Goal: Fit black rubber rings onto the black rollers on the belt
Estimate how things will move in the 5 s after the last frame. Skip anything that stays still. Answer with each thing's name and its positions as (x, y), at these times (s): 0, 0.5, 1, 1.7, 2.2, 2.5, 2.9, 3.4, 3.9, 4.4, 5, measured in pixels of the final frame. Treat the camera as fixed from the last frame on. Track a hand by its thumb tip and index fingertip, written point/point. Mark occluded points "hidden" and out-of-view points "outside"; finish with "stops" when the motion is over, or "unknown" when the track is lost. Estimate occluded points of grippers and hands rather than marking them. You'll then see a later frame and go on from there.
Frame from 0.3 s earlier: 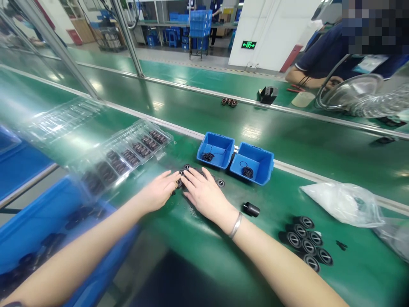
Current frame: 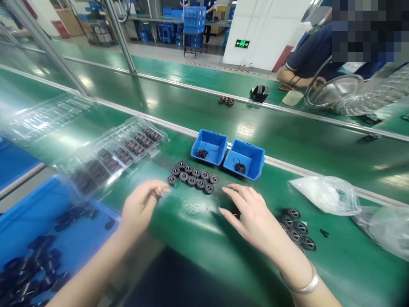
bunch of black rubber rings: (155, 194) (209, 226) (208, 224) (215, 239) hidden hidden hidden hidden hidden hidden hidden
black roller: hidden (232, 214) (229, 216) (225, 218) (225, 219) (225, 217) (225, 220) stops
left hand: (156, 190)/(165, 185) (208, 223)/(215, 226) (208, 222)/(214, 223) (209, 233)/(220, 231) (210, 238)/(222, 235) (209, 239)/(218, 238) (208, 240)/(216, 240) (207, 235)/(217, 239) (209, 239)/(219, 240) (208, 239)/(213, 242) (207, 243)/(214, 243)
right hand: (222, 207)/(222, 187) (226, 218)/(229, 209) (220, 228)/(220, 226) (230, 214)/(233, 222) (227, 213)/(221, 213) (229, 214)/(220, 211) (229, 214)/(221, 214) (228, 214)/(220, 214) (232, 217)/(219, 211) (233, 211)/(220, 210) (227, 214)/(222, 213)

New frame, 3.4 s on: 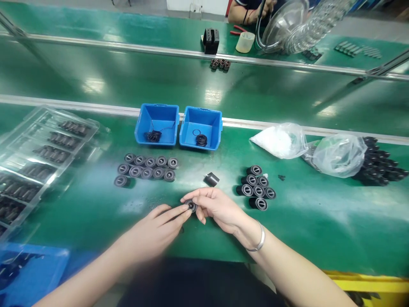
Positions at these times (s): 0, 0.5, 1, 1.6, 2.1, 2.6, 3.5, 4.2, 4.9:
bunch of black rubber rings: hidden hidden hidden hidden hidden hidden (144, 218) (176, 226) (178, 241)
black roller: (192, 206) (191, 205) (192, 204) (190, 205) (191, 206) (189, 206) (132, 182) stops
black roller: (212, 179) (212, 179) (212, 179) (212, 179) (212, 179) (212, 179) (189, 202) (186, 205) (186, 205)
left hand: (174, 228)/(187, 225) (177, 231)/(190, 225) (177, 231)/(186, 229) (178, 235)/(187, 229) (179, 236)/(191, 227) (180, 239)/(189, 230) (141, 217)/(151, 211) (169, 222)/(182, 216) (176, 233)/(190, 225)
right hand: (191, 199)/(184, 201) (194, 202)/(183, 198) (195, 194)/(183, 196) (190, 199)/(187, 199) (190, 197)/(186, 198) (188, 202)/(184, 198) (190, 209)/(191, 201) (182, 228)/(187, 227) (189, 231)/(196, 234)

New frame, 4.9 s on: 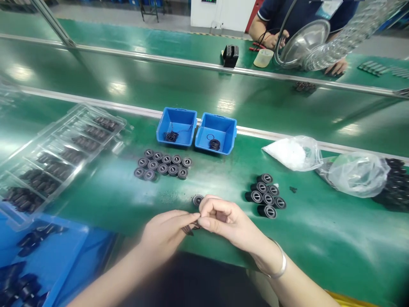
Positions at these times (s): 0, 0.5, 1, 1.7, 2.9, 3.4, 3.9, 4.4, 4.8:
bunch of black rubber rings: (190, 230) (177, 223) hidden hidden hidden hidden hidden hidden hidden
left hand: (188, 223)/(201, 218) (176, 215)/(186, 211) (186, 223)/(197, 217) (187, 219)/(197, 217) (194, 225)/(201, 221) (190, 225)/(200, 219) (188, 229)/(198, 221) (183, 229)/(195, 220) (183, 232)/(189, 225)
right hand: (202, 220)/(207, 226) (202, 197)/(206, 204) (201, 196)/(202, 196) (205, 194)/(195, 191) (200, 188)/(197, 189) (200, 189)/(196, 189) (201, 191)/(197, 190) (201, 193)/(197, 192) (198, 191)/(191, 194)

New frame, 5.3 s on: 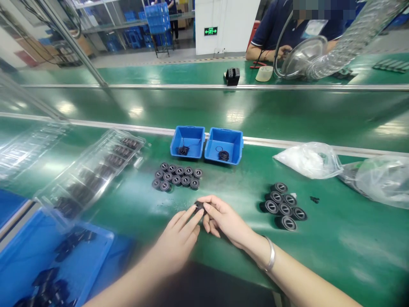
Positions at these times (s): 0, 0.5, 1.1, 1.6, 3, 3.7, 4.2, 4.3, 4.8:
black roller: (199, 206) (186, 197) (171, 187) stops
black roller: (194, 183) (194, 183) (195, 186) (196, 188) (197, 193) (198, 183) hidden hidden hidden
left hand: (190, 237)/(200, 228) (177, 214)/(186, 209) (169, 209)/(179, 207) (182, 212)/(192, 207) (185, 215)/(196, 207) (182, 205)/(190, 201) (171, 199)/(180, 195) stops
right hand: (203, 202)/(197, 203) (195, 204)/(188, 201) (194, 190)/(192, 181) (193, 192)/(192, 183) (196, 189)/(192, 186) (205, 183)/(202, 177) (185, 192)/(178, 181) (185, 193)/(178, 181) (185, 193)/(175, 179)

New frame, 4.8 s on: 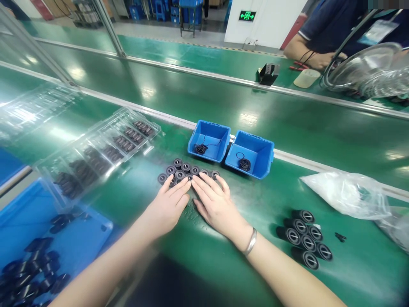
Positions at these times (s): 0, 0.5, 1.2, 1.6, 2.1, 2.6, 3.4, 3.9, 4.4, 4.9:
bunch of black rubber rings: hidden hidden (164, 195) (184, 223) (207, 236) (214, 246) (221, 248) hidden hidden hidden
black roller: hidden hidden hidden hidden (240, 229) (229, 224) (231, 222) (232, 223) (232, 223) (232, 228)
left hand: (180, 201)/(189, 199) (181, 200)/(191, 200) (166, 191)/(171, 191) (184, 224)/(188, 219) (205, 234)/(215, 235) (216, 243)/(228, 247) (218, 244)/(227, 241) (216, 245)/(227, 242) (216, 244)/(225, 243) (218, 254)/(226, 253)
right hand: (198, 199)/(190, 182) (204, 192)/(207, 171) (203, 192)/(215, 168) (277, 236)/(277, 224) (237, 253)/(236, 231) (224, 246)/(229, 252) (232, 214)/(236, 223) (228, 215)/(227, 217) (235, 215)/(227, 213) (235, 228)/(222, 217)

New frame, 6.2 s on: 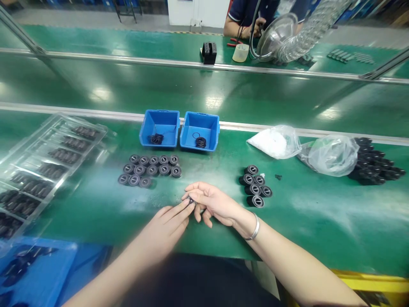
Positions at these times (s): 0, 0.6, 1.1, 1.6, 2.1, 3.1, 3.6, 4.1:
black roller: (191, 200) (193, 201) (193, 200) (188, 201) (174, 191) (173, 189) (170, 188) (164, 178)
left hand: (181, 228)/(192, 222) (185, 227)/(196, 217) (186, 226)/(196, 221) (182, 228)/(189, 222) (169, 217)/(176, 213) (169, 216)/(177, 212) (167, 214)/(174, 211) (161, 205)/(170, 200)
right hand: (191, 192)/(188, 192) (192, 189)/(188, 191) (191, 192)/(188, 192) (186, 193)/(184, 193) (172, 175)/(174, 166) (176, 168)/(174, 165) (173, 174)/(174, 168) (180, 167)/(178, 165)

